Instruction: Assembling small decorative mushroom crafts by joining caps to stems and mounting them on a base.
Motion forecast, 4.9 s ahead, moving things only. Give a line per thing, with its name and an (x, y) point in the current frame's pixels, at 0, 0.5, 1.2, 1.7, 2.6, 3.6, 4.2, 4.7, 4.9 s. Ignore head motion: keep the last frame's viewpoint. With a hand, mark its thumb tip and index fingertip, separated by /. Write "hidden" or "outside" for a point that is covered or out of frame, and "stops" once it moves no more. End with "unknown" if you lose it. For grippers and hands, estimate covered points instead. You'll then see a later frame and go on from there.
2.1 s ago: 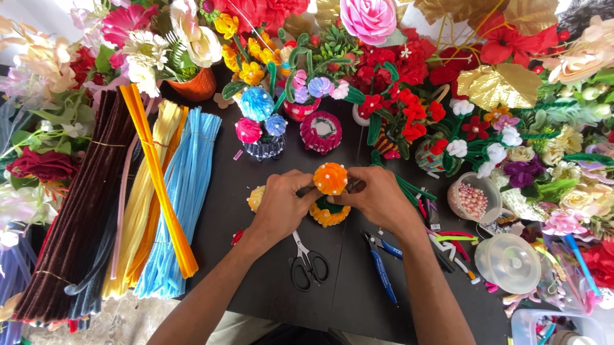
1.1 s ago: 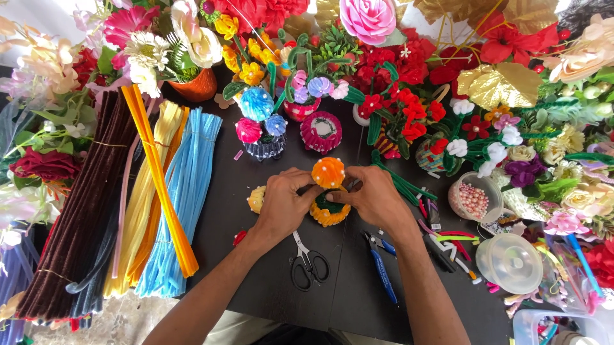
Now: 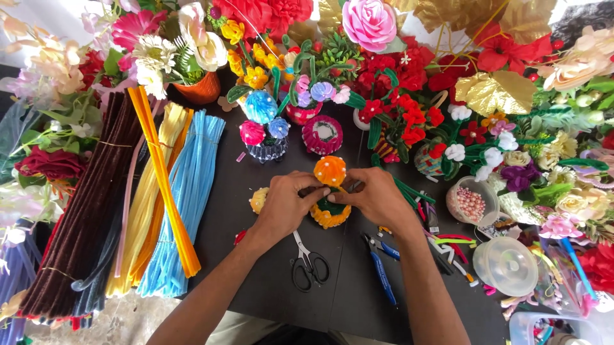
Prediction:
orange pipe-cleaner mushroom: (330, 172) (330, 172) (335, 177) (335, 177) (335, 177) (335, 177) (335, 177) (341, 177) (340, 177)
yellow pipe-cleaner mushroom: (259, 200) (259, 200) (259, 200) (259, 200) (284, 203) (306, 204) (299, 187) (310, 189) (310, 187)
left hand: (327, 185)/(330, 184) (328, 187)/(328, 181) (323, 337)/outside unknown
right hand: (327, 195)/(337, 187) (328, 194)/(337, 191) (370, 192)/(377, 199) (295, 232)/(297, 210) (307, 238)/(297, 242) (335, 236)/(329, 226) (345, 194)/(343, 193) (331, 203)/(340, 204) (331, 202)/(338, 204)

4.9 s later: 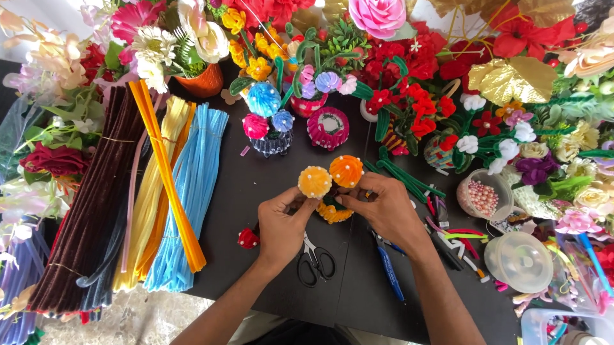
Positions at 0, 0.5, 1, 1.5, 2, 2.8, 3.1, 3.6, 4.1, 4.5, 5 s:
orange pipe-cleaner mushroom: (345, 172) (346, 173) (345, 175) (349, 173) (350, 182) (347, 178) (348, 179) (348, 180) (345, 181) (345, 183) (349, 186)
yellow pipe-cleaner mushroom: (315, 182) (315, 181) (315, 183) (318, 185) (318, 184) (318, 188) (318, 191) (318, 193) stops
left hand: (318, 192)/(318, 184) (324, 193)/(324, 189) (320, 196)/(322, 191) (320, 195)/(324, 198) (321, 196)/(324, 200) (320, 201)/(325, 196) (318, 204)/(324, 194) (320, 203)/(325, 190) (323, 202)/(327, 190) (325, 205)/(329, 194) (325, 208)/(329, 194)
right hand: (336, 197)/(343, 199) (337, 196)/(340, 198) (330, 190)/(325, 164) (338, 192)/(337, 174) (341, 201)/(341, 192) (338, 199)/(338, 189) (339, 203)/(342, 193) (338, 199)/(342, 192) (337, 200)/(339, 194) stops

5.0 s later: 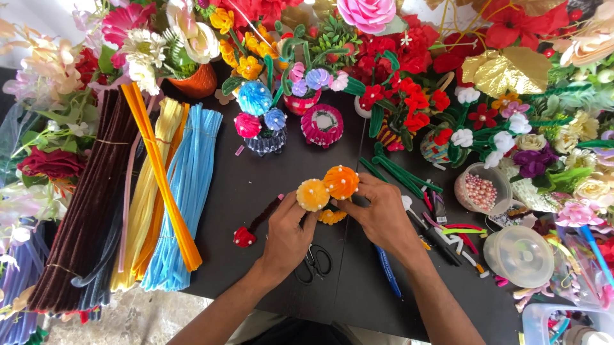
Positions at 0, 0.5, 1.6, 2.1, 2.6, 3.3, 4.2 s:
left hand: (318, 206)/(322, 192) (318, 204)/(322, 194) (321, 206)/(325, 199) (325, 208)/(325, 202) (339, 220)/(325, 189) (341, 225)/(327, 195) (337, 221)/(330, 202)
right hand: (333, 198)/(330, 192) (332, 200)/(329, 191) (331, 202)/(333, 200) (334, 199)/(329, 191) (337, 199)/(337, 202) stops

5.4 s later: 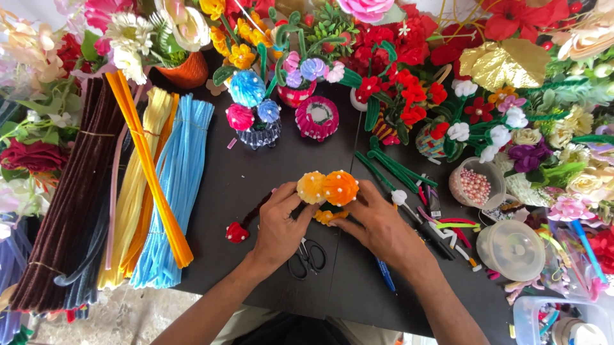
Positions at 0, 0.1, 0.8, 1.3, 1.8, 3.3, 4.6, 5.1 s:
orange pipe-cleaner mushroom: (340, 188) (340, 187) (343, 192) (339, 182) (345, 168) (340, 161) (348, 165) (341, 158)
yellow pipe-cleaner mushroom: (311, 188) (311, 187) (314, 196) (311, 182) (316, 186) (319, 185) (318, 173) (312, 167)
small orange pipe-cleaner pot with green center: (329, 214) (328, 213) (329, 214) (334, 205) (334, 205) (334, 205) (336, 197) (332, 192)
left hand: (317, 196)/(318, 186) (318, 198)/(319, 186) (320, 202)/(322, 192) (319, 190)/(321, 176) (320, 190)/(320, 175) (326, 196)/(325, 179) (327, 188)/(328, 172) (322, 186)/(321, 169)
right hand: (334, 219)/(337, 205) (334, 218)/(335, 205) (335, 215)/(336, 206) (345, 200)/(345, 181) (335, 181)/(332, 176) (334, 178)/(329, 166) (336, 215)/(341, 166) (332, 208)/(337, 164)

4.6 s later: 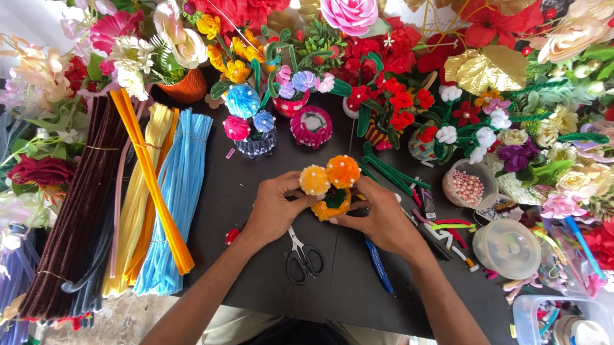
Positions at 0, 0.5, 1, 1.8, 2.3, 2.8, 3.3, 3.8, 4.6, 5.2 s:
yellow pipe-cleaner mushroom: (314, 180) (307, 175) (306, 176) (308, 175) (308, 176) (302, 175) (273, 183) (303, 213) (318, 254) (335, 251)
small orange pipe-cleaner pot with green center: (332, 203) (328, 198) (327, 198) (327, 202) (325, 203) (325, 200) (323, 194) stops
blue-handled wire cutters: (377, 261) (377, 261) (377, 261) (377, 261) (377, 261) (377, 261) (377, 261) (377, 261) (377, 261) (408, 259)
left hand: (323, 194)/(323, 179) (317, 192)/(316, 176) (315, 192)/(313, 179) (315, 187)/(313, 178) (318, 186)/(316, 187) (315, 184)/(313, 188) (294, 192)/(293, 183) (325, 230)/(326, 230) (344, 239)/(347, 246) (360, 233)/(364, 233)
right hand: (333, 220)/(336, 172) (328, 213)/(332, 171) (330, 210)/(339, 165) (333, 181)/(332, 169) (329, 196)/(336, 182) (331, 194)/(331, 186) (328, 197)/(329, 187) (352, 233)/(339, 223) (366, 263)/(385, 228) (395, 273)/(396, 248)

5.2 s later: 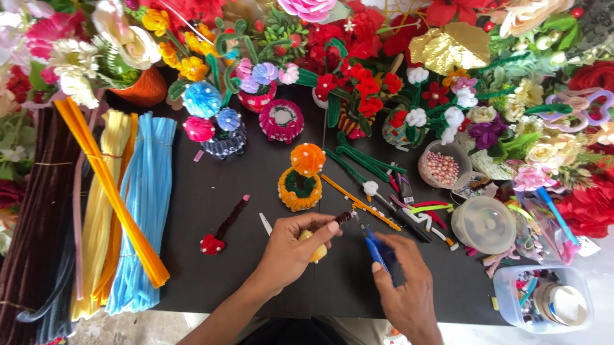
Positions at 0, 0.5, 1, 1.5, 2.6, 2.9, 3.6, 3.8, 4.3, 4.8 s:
yellow pipe-cleaner mushroom: (314, 246) (328, 243) (333, 244) (335, 248) (335, 245) (337, 247) (333, 245) (334, 246) (335, 245) (326, 244)
blue-handled wire cutters: (377, 250) (396, 241) (408, 242) (416, 244) (415, 239) (415, 238) (406, 238) (407, 239) (415, 246) (395, 256)
left hand: (337, 225)/(342, 225) (350, 222)/(356, 223) (359, 226)/(363, 231) (360, 227)/(367, 230) (362, 228)/(369, 231) (362, 228)/(368, 230) (361, 231)/(368, 235) (363, 231)/(370, 232) (359, 225)/(367, 224) (347, 216)/(359, 229)
right hand: (376, 261)/(376, 236) (379, 260)/(369, 244) (377, 255)/(372, 249) (381, 258)/(372, 250) (380, 253)/(371, 269) (380, 253)/(378, 279) (379, 254)/(371, 271) (380, 253)/(378, 277) (386, 251)/(361, 255) (369, 267)/(387, 241)

